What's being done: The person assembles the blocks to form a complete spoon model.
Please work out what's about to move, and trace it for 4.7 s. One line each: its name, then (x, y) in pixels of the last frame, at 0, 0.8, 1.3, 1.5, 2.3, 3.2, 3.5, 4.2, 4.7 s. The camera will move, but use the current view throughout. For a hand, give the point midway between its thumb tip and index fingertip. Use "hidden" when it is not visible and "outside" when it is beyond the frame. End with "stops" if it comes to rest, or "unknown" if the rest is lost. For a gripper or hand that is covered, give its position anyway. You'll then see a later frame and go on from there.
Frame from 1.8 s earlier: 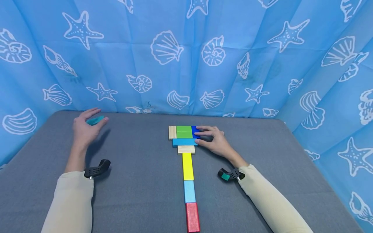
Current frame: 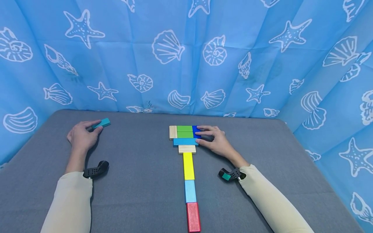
teal wooden block: (102, 124) (108, 117) (127, 112) (135, 111) (168, 116) (185, 121) stops
left hand: (103, 123) (109, 117) (128, 113) (137, 112) (170, 116) (188, 119) (188, 121) stops

